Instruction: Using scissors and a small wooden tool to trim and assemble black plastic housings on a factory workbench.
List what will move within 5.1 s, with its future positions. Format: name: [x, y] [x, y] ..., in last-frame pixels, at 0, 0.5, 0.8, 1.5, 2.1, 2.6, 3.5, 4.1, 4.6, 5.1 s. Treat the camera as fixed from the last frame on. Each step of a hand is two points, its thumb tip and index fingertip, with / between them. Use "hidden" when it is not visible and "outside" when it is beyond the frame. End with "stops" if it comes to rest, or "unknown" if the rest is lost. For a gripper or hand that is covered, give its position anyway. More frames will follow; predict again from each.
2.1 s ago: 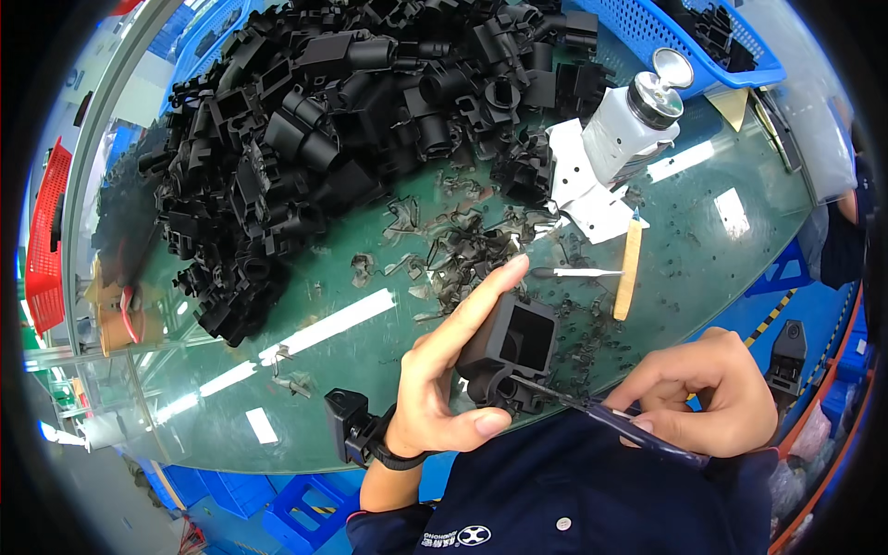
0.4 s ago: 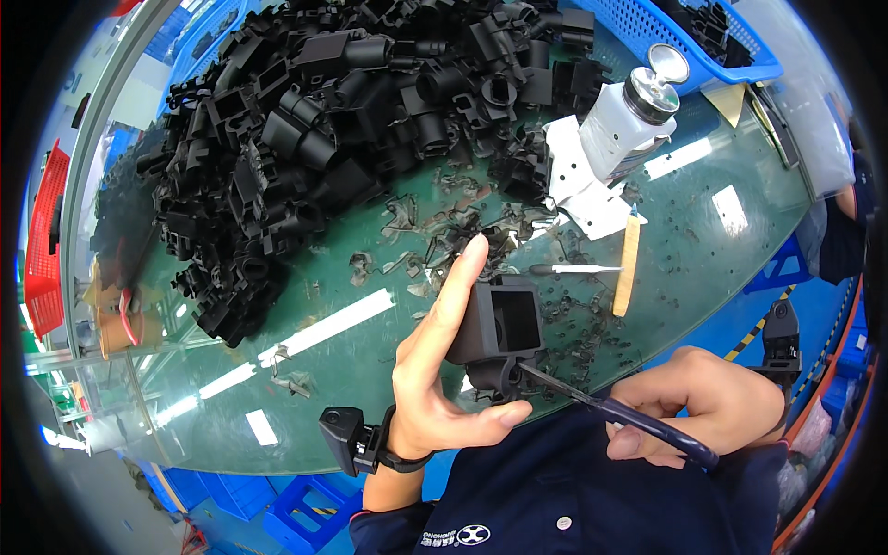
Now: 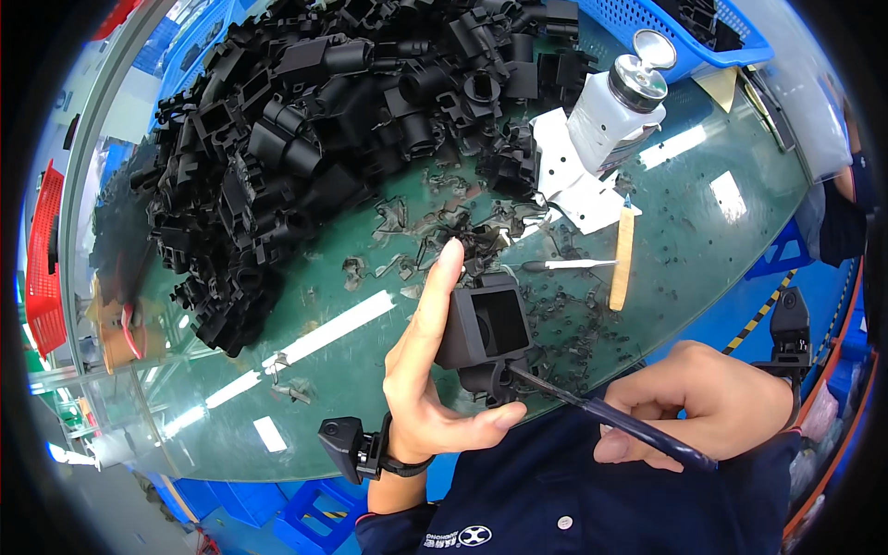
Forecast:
black plastic housing: [486, 337] [479, 333] [481, 335] [488, 338] [495, 342] [504, 346] [516, 356] [524, 363] [526, 355] [500, 364]
dark blue-handled scissors: [605, 412] [603, 410] [601, 412] [599, 415] [599, 414] [597, 415] [594, 417] [594, 420] [617, 419] [625, 340]
left hand: [523, 403]/[439, 257] [525, 401]/[424, 254] [524, 402]/[430, 256] [524, 407]/[448, 260] [523, 413]/[465, 260] [516, 426]/[477, 265] [510, 419]/[505, 275] [505, 415]/[519, 279] [488, 417]/[507, 264] [434, 457]/[494, 266]
right hand: [612, 438]/[643, 449] [610, 438]/[647, 448] [609, 439]/[650, 444] [606, 448]/[654, 442] [606, 446]/[650, 442] [606, 447]/[649, 441] [600, 452]/[651, 438] [601, 452]/[644, 438] [640, 500]/[634, 427] [630, 358]/[633, 339]

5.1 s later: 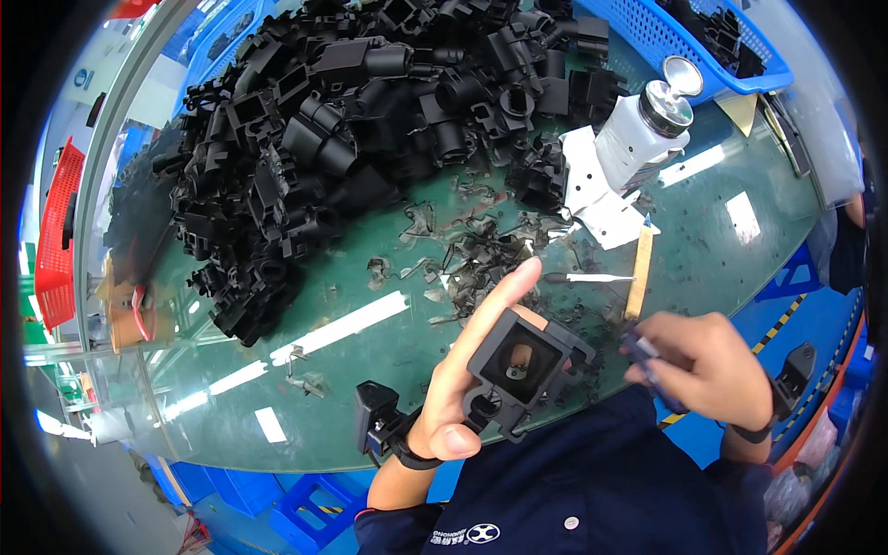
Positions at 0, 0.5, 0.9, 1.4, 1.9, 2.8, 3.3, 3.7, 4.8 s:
black plastic housing: [523, 369] [513, 369] [520, 362] [526, 356] [528, 374] [530, 390] [532, 402] [542, 410] [529, 419]
dark blue-handled scissors: [638, 352] [565, 341] stops
left hand: [460, 453]/[519, 275] [493, 471]/[500, 264] [554, 474]/[485, 293] [557, 476]/[499, 291] [539, 481]/[509, 288] [488, 484]/[536, 302] [497, 500]/[547, 316] [517, 492]/[561, 344] [456, 320]/[556, 390]
right hand: [642, 371]/[645, 353] [612, 338]/[612, 327] [561, 382]/[575, 299] [563, 373]/[582, 299] [649, 290]/[648, 298] [620, 273]/[605, 258] [624, 288]/[609, 242] [632, 281]/[611, 242] [594, 284]/[597, 271]

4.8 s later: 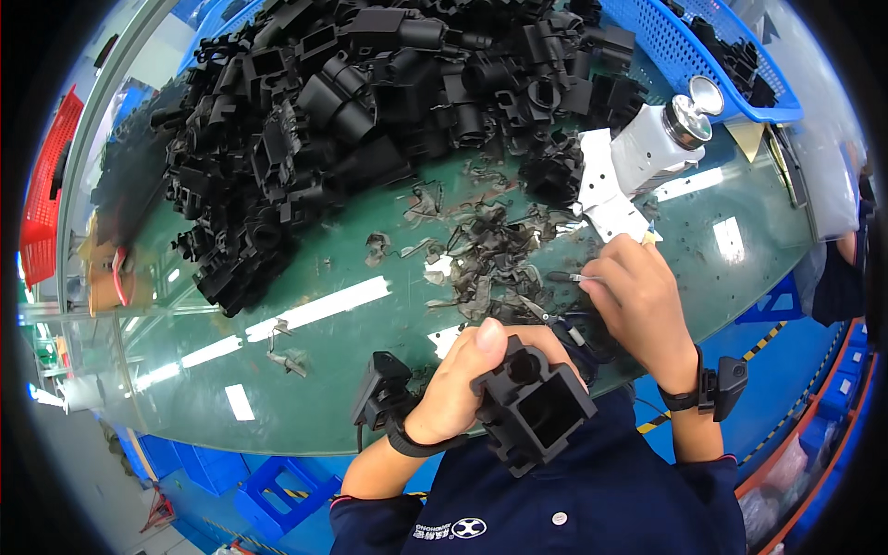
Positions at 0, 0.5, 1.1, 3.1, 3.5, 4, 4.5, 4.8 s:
black plastic housing: [534, 409] [531, 434] [537, 432] [527, 440] [524, 441] stops
metal tweezers with black end: [587, 279] [631, 257] [649, 263] [594, 410] [580, 416] [590, 413] [580, 421] [581, 423]
left hand: [471, 300]/[558, 382] [495, 318]/[565, 416] [507, 347]/[538, 365] [537, 339]/[557, 391] [538, 342]/[558, 393] [541, 346]/[560, 401] stops
right hand: [595, 283]/[601, 270] [631, 265]/[610, 244] [658, 269]/[645, 246] [608, 431]/[605, 417] [575, 434]/[605, 422] [597, 438]/[598, 422] [576, 443]/[605, 431] [579, 441]/[599, 435]

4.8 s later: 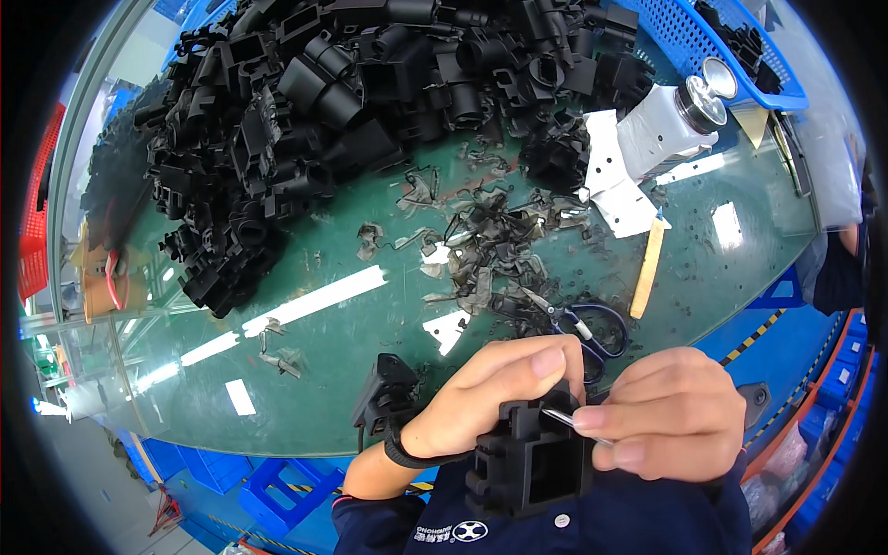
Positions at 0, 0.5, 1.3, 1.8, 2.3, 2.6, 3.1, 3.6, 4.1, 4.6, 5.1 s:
black plastic housing: [531, 455] [532, 456] [536, 452] [534, 445] [538, 452] [537, 448] [533, 448] [537, 455] [535, 446] [553, 436] [566, 406]
metal tweezers with black end: [601, 437] [601, 439] [609, 437] [587, 435] [609, 437] [596, 443] [583, 446] [613, 435] [585, 438] [636, 422] [587, 432]
left hand: [556, 347]/[571, 403] [558, 349]/[573, 402] [555, 347]/[578, 398] [551, 337]/[574, 382] [548, 350]/[567, 393] [553, 353]/[571, 384] [546, 351]/[563, 388] [544, 356]/[558, 394] [544, 348]/[564, 386] [530, 368]/[554, 382] [513, 359]/[553, 362]
right hand: [594, 450]/[617, 446] [590, 458]/[623, 448] [591, 447]/[625, 447] [570, 444]/[596, 454] [593, 449]/[628, 449] [578, 452]/[609, 460] [564, 445]/[591, 471] [596, 450]/[636, 445] [565, 445]/[597, 463] [626, 448]/[680, 424] [577, 458]/[607, 465]

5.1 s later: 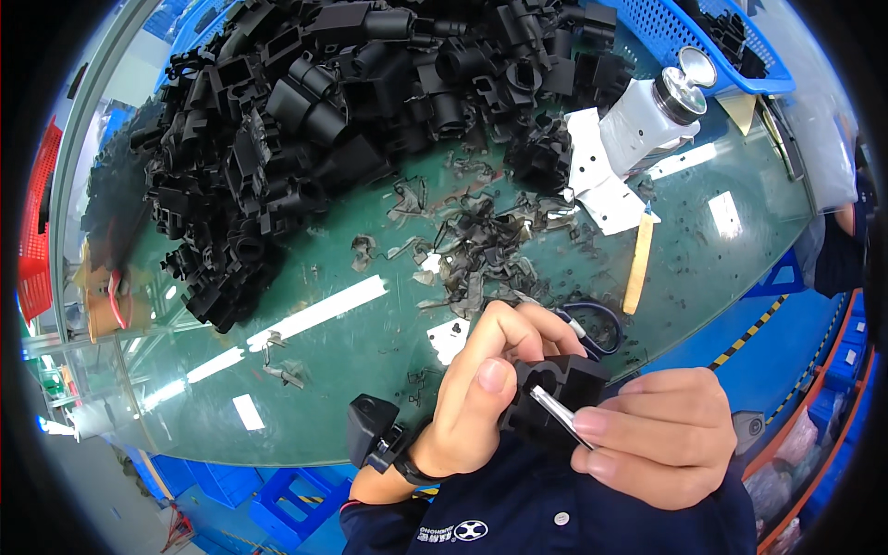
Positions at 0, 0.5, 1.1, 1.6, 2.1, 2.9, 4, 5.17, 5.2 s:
black plastic housing: [552, 402] [545, 401] [543, 405] [544, 405] [546, 411] [545, 419] [550, 426] [545, 374] [537, 362]
metal tweezers with black end: [574, 427] [564, 426] [575, 422] [570, 425] [589, 420] [576, 427] [597, 426] [688, 244] [684, 242]
left hand: [495, 358]/[540, 361] [488, 350]/[533, 360] [486, 347]/[535, 364] [493, 349]/[536, 362] [488, 348]/[532, 365] [493, 347]/[538, 372] [502, 353]/[545, 380] [452, 313]/[527, 313] [441, 299]/[521, 294]
right hand: [568, 453]/[594, 459] [560, 436]/[579, 438] [559, 436]/[582, 434] [551, 434]/[573, 434] [571, 445]/[606, 443] [559, 439]/[586, 442] [579, 454]/[618, 445] [672, 266]/[685, 254] [672, 267]/[683, 254]

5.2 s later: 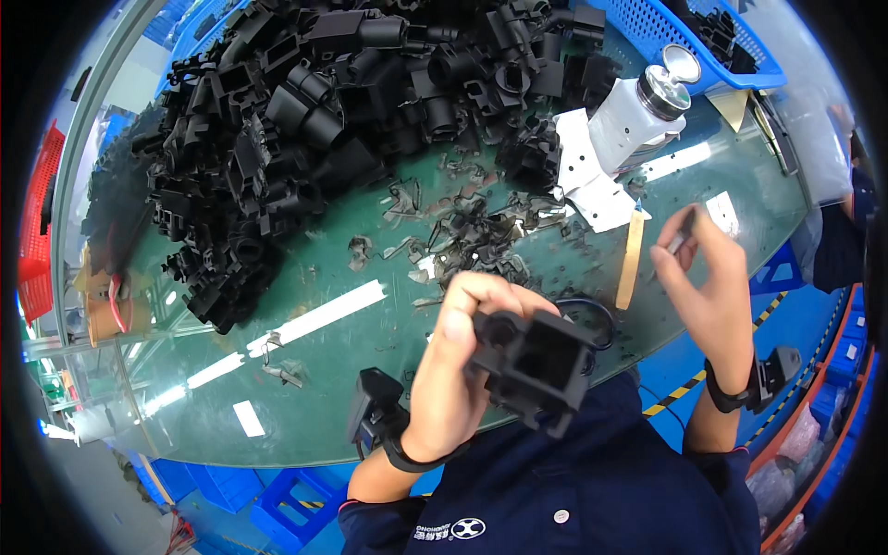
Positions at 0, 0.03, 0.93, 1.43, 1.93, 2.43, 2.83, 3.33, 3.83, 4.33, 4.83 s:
black plastic housing: [537, 366] [530, 355] [564, 359] [539, 320] [579, 320] [728, 4] hidden hidden hidden hidden hidden
metal tweezers with black end: [681, 239] [677, 238] [663, 255] [656, 263] [656, 263] [656, 263] [656, 263] [656, 263] [656, 263] hidden hidden
small wooden-handled tool: [630, 261] [630, 261] [630, 261] [630, 261] [630, 261] [630, 261] [630, 261] [639, 257] [733, 146] [656, 135] [592, 174]
black plastic housing: [305, 108] [305, 108] [305, 108] [305, 108] [305, 108] [305, 108] [305, 108] [305, 108] [305, 108] [306, 107] [423, 263]
left hand: [444, 306]/[519, 307] [433, 292]/[513, 289] [544, 408]/[518, 262] [482, 283]/[499, 265] [474, 289]/[522, 283] [414, 258]/[466, 269] [316, 268]/[348, 253] [253, 75]/[219, 39] [410, 88]/[352, 34] [387, 124]/[325, 53] [436, 269]/[403, 174]
right hand: [665, 261]/[677, 249] [666, 263]/[676, 250] [596, 368]/[617, 339] [557, 360]/[568, 304] [594, 353]/[624, 307] [770, 66]/[761, 39] [668, 228]/[674, 220] [635, 235]/[650, 241] [736, 131]/[705, 98] [685, 122]/[546, 71] [578, 166]/[506, 108]

